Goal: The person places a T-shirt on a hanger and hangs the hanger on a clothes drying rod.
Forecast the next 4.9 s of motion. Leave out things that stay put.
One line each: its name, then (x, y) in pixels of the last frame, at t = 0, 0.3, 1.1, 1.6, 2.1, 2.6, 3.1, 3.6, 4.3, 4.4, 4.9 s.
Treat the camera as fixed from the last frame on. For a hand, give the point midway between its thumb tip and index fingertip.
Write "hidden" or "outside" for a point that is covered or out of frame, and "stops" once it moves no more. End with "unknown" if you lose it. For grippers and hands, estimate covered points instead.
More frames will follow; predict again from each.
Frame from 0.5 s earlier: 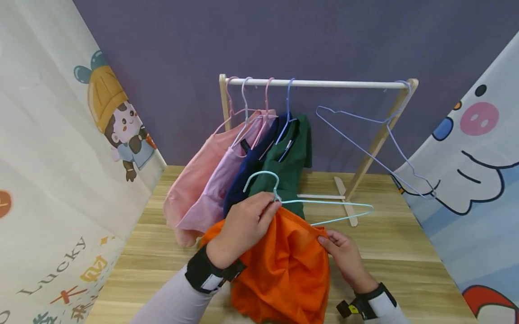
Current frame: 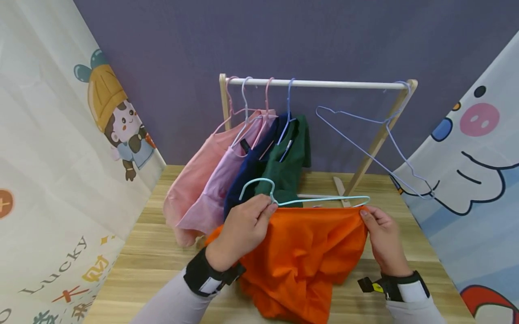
orange T-shirt: (294, 257) (299, 255) (299, 260) (300, 269) (301, 269) (311, 263) (303, 260) (304, 265) (304, 268) (307, 268) (328, 266)
mint green hanger: (280, 204) (284, 211) (292, 213) (300, 217) (303, 217) (317, 208) (310, 204) (316, 211) (325, 212) (329, 215) (365, 214)
left hand: (277, 211) (280, 219) (290, 220) (298, 225) (297, 223) (284, 219) (278, 217) (281, 222) (283, 221) (281, 217) (274, 175)
right hand: (364, 212) (379, 201) (345, 209) (315, 218) (317, 226) (341, 216) (357, 221) (361, 228) (368, 239) (373, 241) (410, 242)

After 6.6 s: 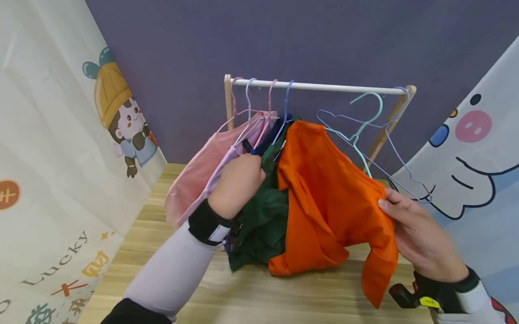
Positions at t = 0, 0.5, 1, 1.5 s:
orange T-shirt: (328, 202) (314, 196) (308, 202) (304, 209)
mint green hanger: (354, 142) (336, 119) (315, 112) (314, 117)
left hand: (261, 172) (267, 172) (272, 163) (273, 163)
right hand: (380, 199) (341, 175) (316, 151) (304, 160)

